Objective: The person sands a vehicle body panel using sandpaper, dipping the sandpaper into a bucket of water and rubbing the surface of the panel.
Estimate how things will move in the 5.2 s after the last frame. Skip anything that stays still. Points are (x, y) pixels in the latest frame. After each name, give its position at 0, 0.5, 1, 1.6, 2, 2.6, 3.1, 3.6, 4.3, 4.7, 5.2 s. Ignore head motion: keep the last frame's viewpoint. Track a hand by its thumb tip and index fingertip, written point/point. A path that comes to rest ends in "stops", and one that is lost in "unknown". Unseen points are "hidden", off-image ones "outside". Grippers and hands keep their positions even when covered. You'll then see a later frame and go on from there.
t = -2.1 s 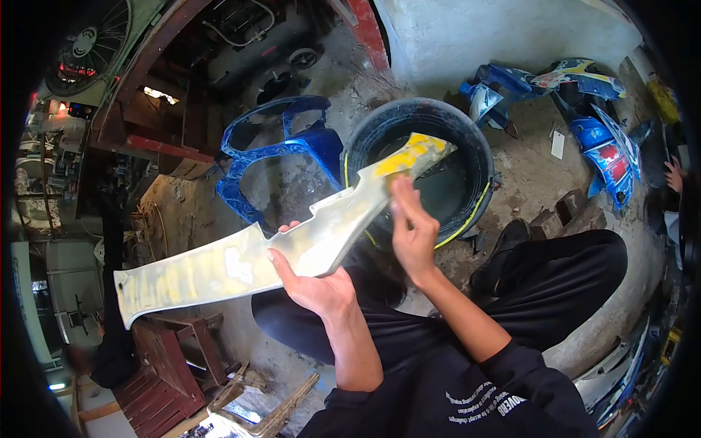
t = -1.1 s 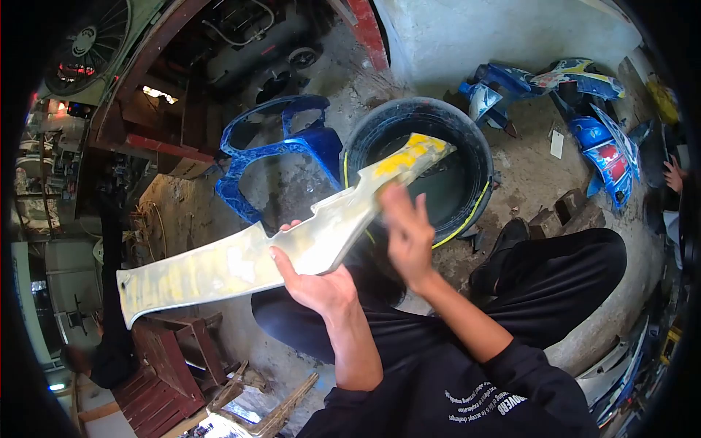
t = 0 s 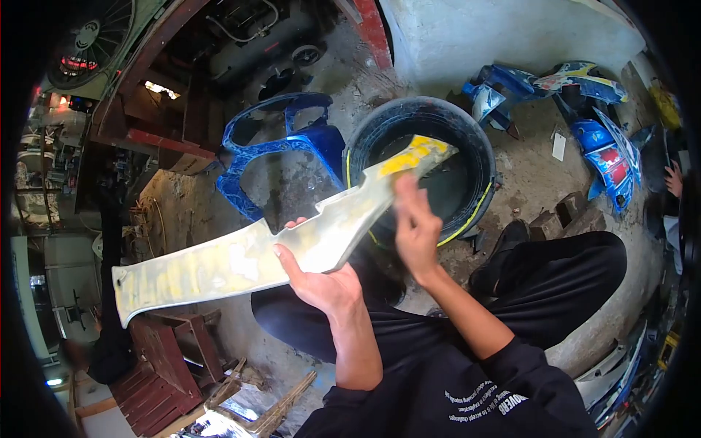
long white and yellow body panel: (283, 251) (274, 253) (282, 216) (265, 242) (243, 255) (236, 270) (257, 285) (269, 284) (273, 292) stops
piece of tan sandpaper: (401, 182) (360, 233) (382, 199) (403, 206) (352, 233) (350, 228) (351, 252) (370, 232) (390, 210) (368, 240) (388, 212)
left hand: (273, 249)/(286, 225) (263, 252)/(274, 226) (348, 228)/(311, 193) (343, 245)/(307, 200) (239, 319)/(214, 232) (224, 302)/(213, 233) (251, 271)/(273, 261) (255, 276)/(272, 263) (259, 281)/(277, 267) (268, 281)/(279, 272) (263, 283)/(281, 271)
right hand: (398, 206)/(395, 181) (378, 247)/(361, 227) (387, 223)/(381, 201) (404, 232)/(398, 210) (362, 262)/(347, 242) (362, 257)/(346, 236) (364, 281)/(351, 261) (384, 254)/(371, 236) (396, 236)/(389, 213) (381, 265)/(367, 250) (400, 232)/(395, 208)

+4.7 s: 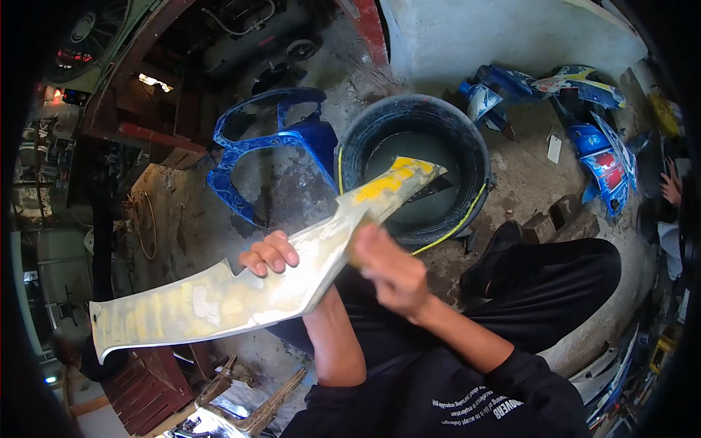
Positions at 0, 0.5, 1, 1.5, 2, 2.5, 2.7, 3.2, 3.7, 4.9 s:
piece of tan sandpaper: (358, 241) (379, 212) (395, 207) (389, 223) (366, 249) (362, 251) (394, 211) (380, 239) (367, 228) (405, 166)
left hand: (256, 283)/(267, 273) (250, 285)/(269, 272) (262, 286)/(281, 274) (261, 279)/(280, 270) (262, 278)/(280, 268) (258, 286)/(278, 274) (262, 286)/(282, 275) (260, 278)/(272, 273) (263, 283)/(275, 272) (266, 287)/(280, 267)
right hand: (371, 266)/(358, 251) (391, 233)/(387, 208) (400, 233)/(396, 208) (397, 248)/(388, 225) (387, 264)/(373, 243) (375, 271)/(361, 252) (397, 236)/(397, 210) (392, 247)/(387, 227) (373, 255)/(363, 231) (417, 174)/(409, 172)

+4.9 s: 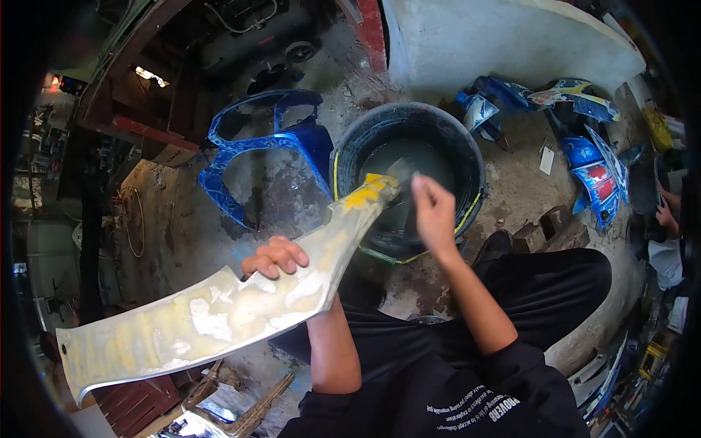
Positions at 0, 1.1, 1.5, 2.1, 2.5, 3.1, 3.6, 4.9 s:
long white and yellow body panel: (257, 306) (254, 271) (260, 266) (263, 264) (266, 271) (266, 273) (263, 278) (260, 279)
piece of tan sandpaper: (403, 174) (400, 162) (364, 196) (373, 197) (377, 226) (369, 214) (374, 229) (368, 243)
left hand: (264, 293)/(277, 273) (271, 256)/(294, 243) (282, 258)/(298, 227) (282, 251)/(296, 231) (277, 261)/(293, 239) (276, 266)/(295, 244) (267, 273)/(286, 249) (265, 277)/(282, 251)
right hand: (414, 182)/(406, 180) (405, 168)/(400, 167) (375, 211)/(366, 193) (385, 218)/(378, 198) (391, 244)/(372, 222) (392, 241)/(370, 206) (389, 258)/(373, 217) (391, 270)/(370, 237)

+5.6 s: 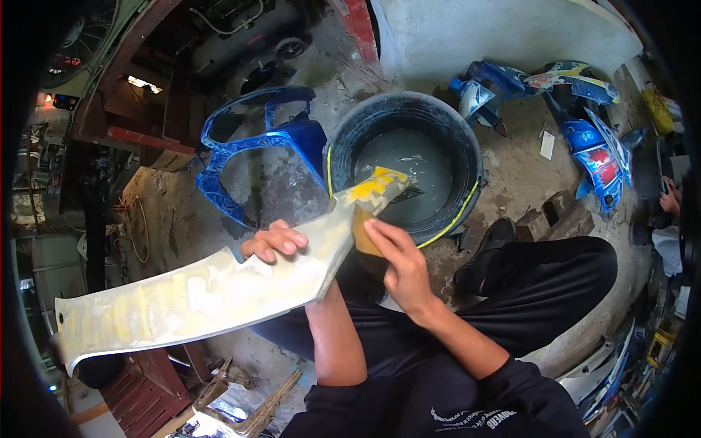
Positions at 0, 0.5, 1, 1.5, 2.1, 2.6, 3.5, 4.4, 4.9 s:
piece of tan sandpaper: (367, 231) (386, 208) (380, 215) (373, 220) (383, 212) (378, 214) (372, 219) (345, 269) (359, 263)
right hand: (396, 256)/(372, 222) (403, 239)/(385, 200) (397, 238)/(379, 214) (386, 247)/(376, 215) (401, 238)/(391, 220) (398, 239)/(385, 221) (395, 243)/(381, 225) (368, 278)/(347, 269) (369, 271)/(351, 261)

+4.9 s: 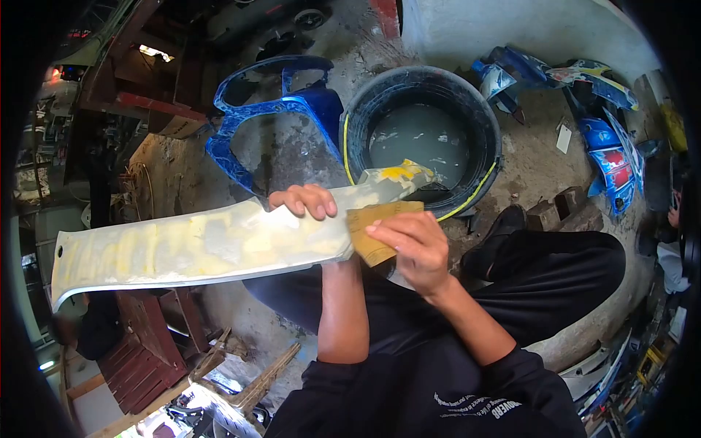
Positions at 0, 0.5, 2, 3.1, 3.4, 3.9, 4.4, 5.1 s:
long white and yellow body panel: (261, 238) (256, 239) (272, 242) (267, 274) (270, 276) (280, 272) (282, 278) (270, 279)
piece of tan sandpaper: (376, 230) (372, 255) (384, 210) (388, 183) (388, 181) (394, 180) (391, 163) (385, 167)
left hand: (262, 245)/(296, 214) (263, 245)/(296, 209) (290, 223)/(315, 216) (310, 247)/(322, 244) (311, 252)/(322, 248) (322, 246)/(328, 243) (331, 250)/(331, 244) (303, 253)/(310, 248)
right hand: (384, 239)/(368, 226) (377, 256)/(361, 252) (403, 223)/(385, 204) (402, 203)/(397, 182) (398, 204)/(396, 182) (400, 195)/(398, 182) (397, 177)/(394, 169) (392, 189)/(387, 172)

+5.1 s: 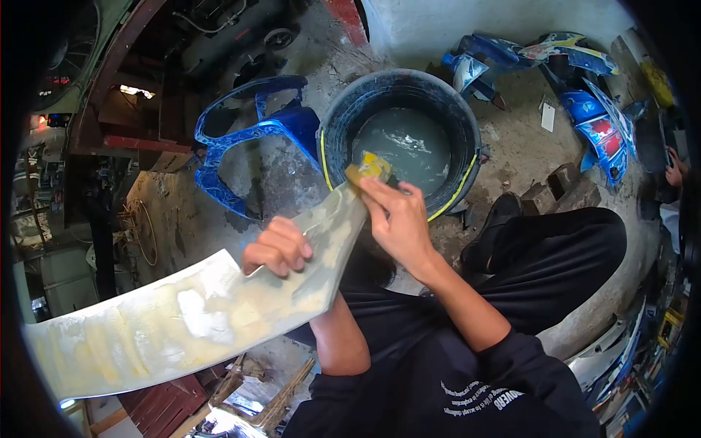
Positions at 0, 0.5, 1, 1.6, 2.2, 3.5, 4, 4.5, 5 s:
long white and yellow body panel: (252, 303) (234, 282) (241, 240) (206, 286) (166, 271) (168, 274) (181, 253) (180, 276) (180, 282)
piece of tan sandpaper: (359, 178) (331, 240) (332, 193) (342, 244) (314, 244) (317, 245) (305, 247) (329, 248) (360, 246)
left hand: (276, 277)/(287, 270) (226, 264)/(256, 258) (313, 187)/(288, 172) (216, 265)/(214, 239) (183, 250)/(206, 240) (191, 254)/(213, 241) (195, 249)/(216, 233) (195, 266)/(212, 247) (190, 271)/(211, 252)
right hand: (369, 199)/(362, 183) (347, 260)/(324, 228) (348, 210)/(331, 175) (373, 246)/(341, 229) (350, 276)/(312, 231) (344, 271)/(309, 231) (349, 267)/(305, 235) (362, 262)/(324, 233) (384, 257)/(348, 233)

